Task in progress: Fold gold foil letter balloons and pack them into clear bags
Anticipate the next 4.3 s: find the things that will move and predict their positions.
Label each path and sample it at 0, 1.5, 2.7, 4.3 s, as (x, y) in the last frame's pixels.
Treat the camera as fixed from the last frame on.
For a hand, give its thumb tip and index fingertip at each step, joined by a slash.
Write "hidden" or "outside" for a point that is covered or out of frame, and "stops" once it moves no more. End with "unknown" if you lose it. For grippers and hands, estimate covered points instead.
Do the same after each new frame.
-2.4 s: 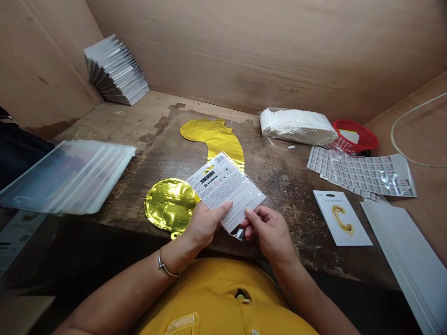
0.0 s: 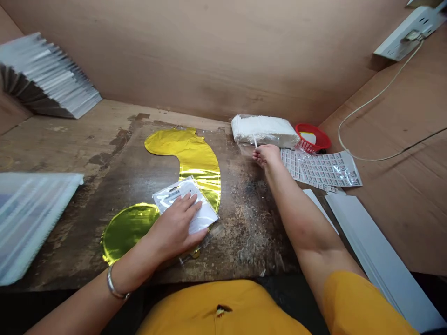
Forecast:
white printed packaging card: (186, 205) hidden (191, 202) (197, 205)
clear plastic bag: (186, 208) (191, 210) (191, 205) (197, 207)
thin white straw: (256, 144) (214, 215) hidden hidden
right hand: (253, 140)/(253, 145) (216, 218)/(222, 221) (188, 246)/(182, 243) unknown

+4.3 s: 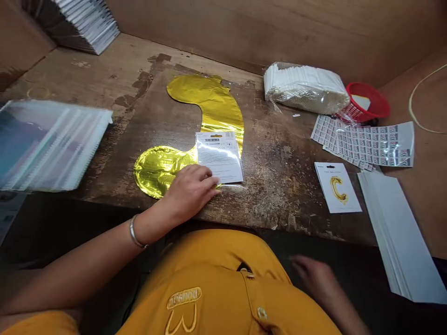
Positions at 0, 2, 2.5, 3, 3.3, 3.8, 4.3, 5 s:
white printed packaging card: (219, 158) (164, 118) outside hidden hidden hidden hidden hidden
clear plastic bag: (219, 161) (164, 118) outside hidden hidden hidden hidden hidden
gold foil letter C balloon: (222, 119) (222, 119) (222, 119) (222, 119) (222, 119) (220, 141) (222, 139) (224, 138)
left hand: (216, 189)/(217, 182) (167, 137)/(184, 125) outside (131, 84)/(134, 85) (172, 159)/(174, 144) (175, 141)/(175, 145) (187, 132)/(201, 139) (206, 168)/(212, 166)

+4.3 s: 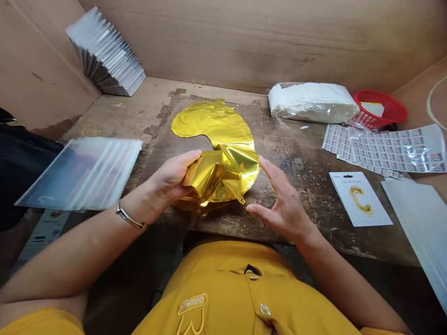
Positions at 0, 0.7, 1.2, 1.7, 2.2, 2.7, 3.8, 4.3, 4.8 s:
gold foil letter C balloon: (234, 158) (236, 158) (230, 155) (258, 165) (255, 191) (237, 178) (219, 169) (222, 172) (223, 170)
left hand: (204, 154)/(216, 160) (222, 186)/(226, 182) (213, 179)/(224, 174) (205, 164)/(211, 156) (241, 182)/(250, 177) (222, 206)/(224, 207) (220, 189)/(215, 166) (219, 182)/(213, 160) (229, 235)/(232, 207)
right hand: (241, 209)/(253, 163) (225, 177)/(218, 179) (234, 185)/(233, 169) (270, 203)/(254, 192) (264, 234)/(248, 225) (239, 160)/(243, 165) (220, 169)/(216, 154) (227, 183)/(222, 163) (228, 187)/(225, 167)

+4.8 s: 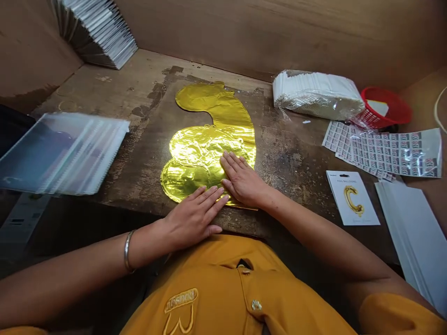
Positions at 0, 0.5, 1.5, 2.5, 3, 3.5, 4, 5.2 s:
gold foil letter C balloon: (218, 160) (220, 158) (220, 156) (222, 159) (212, 151) (214, 146) (212, 145) (221, 160)
left hand: (220, 228)/(225, 200) (223, 232)/(230, 202) (190, 141)/(179, 135) (212, 197)/(214, 203) (203, 176)/(203, 161) (202, 149)/(204, 144) (211, 157)/(209, 138) (214, 182)/(212, 185)
right hand: (223, 179)/(220, 157) (250, 240)/(244, 210) (226, 193)/(214, 181) (251, 204)/(240, 181) (240, 160)/(240, 167) (236, 150)/(237, 156) (219, 170)/(215, 152) (236, 188)/(226, 186)

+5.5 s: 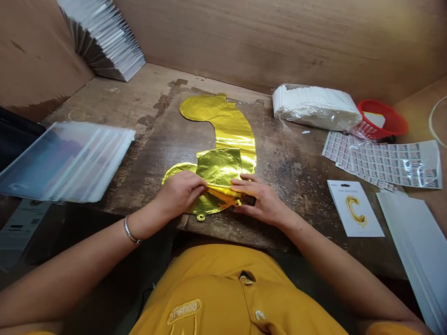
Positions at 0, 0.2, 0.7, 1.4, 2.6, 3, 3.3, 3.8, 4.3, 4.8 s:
gold foil letter C balloon: (219, 174) (221, 168) (219, 168) (219, 163) (231, 188) (231, 184) (231, 188) (233, 175) (429, 227) (402, 216)
white printed packaging card: (354, 207) (354, 207) (354, 207) (354, 207) (354, 207) (354, 207) (354, 207) (354, 207) (357, 210) (345, 212)
left hand: (205, 186)/(206, 188) (203, 180)/(203, 179) (202, 174)/(208, 173) (207, 180)/(214, 179) (221, 195)/(214, 201) (219, 188)/(215, 181) (219, 197)/(229, 189) (215, 185)/(224, 184) (335, 215)/(354, 193) (326, 222)/(342, 198)
right hand: (236, 209)/(229, 191) (236, 184)/(235, 190) (232, 171)/(237, 176) (227, 180)/(224, 179) (245, 197)/(245, 202) (247, 194)/(247, 198) (240, 202)/(233, 186) (250, 190)/(242, 189) (420, 233)/(410, 235) (403, 233)/(391, 231)

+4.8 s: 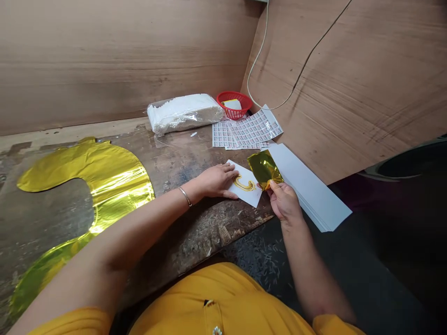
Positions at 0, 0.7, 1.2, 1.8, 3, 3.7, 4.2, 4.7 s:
gold foil letter C balloon: (264, 167) (278, 167) (156, 199) hidden hidden hidden hidden hidden
white printed packaging card: (244, 183) (247, 183) (106, 206) (135, 223) (15, 312) (113, 213) (115, 225) (148, 188)
left hand: (235, 201)/(238, 173) (233, 181)/(237, 179) (91, 209)/(106, 210) (129, 256)/(121, 219) outside/(33, 272) outside outside unknown
right hand: (268, 179)/(267, 180) (275, 177)/(275, 182) (168, 205)/(178, 207) (157, 208)/(155, 205) (82, 276)/(37, 294) (109, 219)/(123, 211) (106, 229)/(125, 223) (145, 194)/(155, 190)

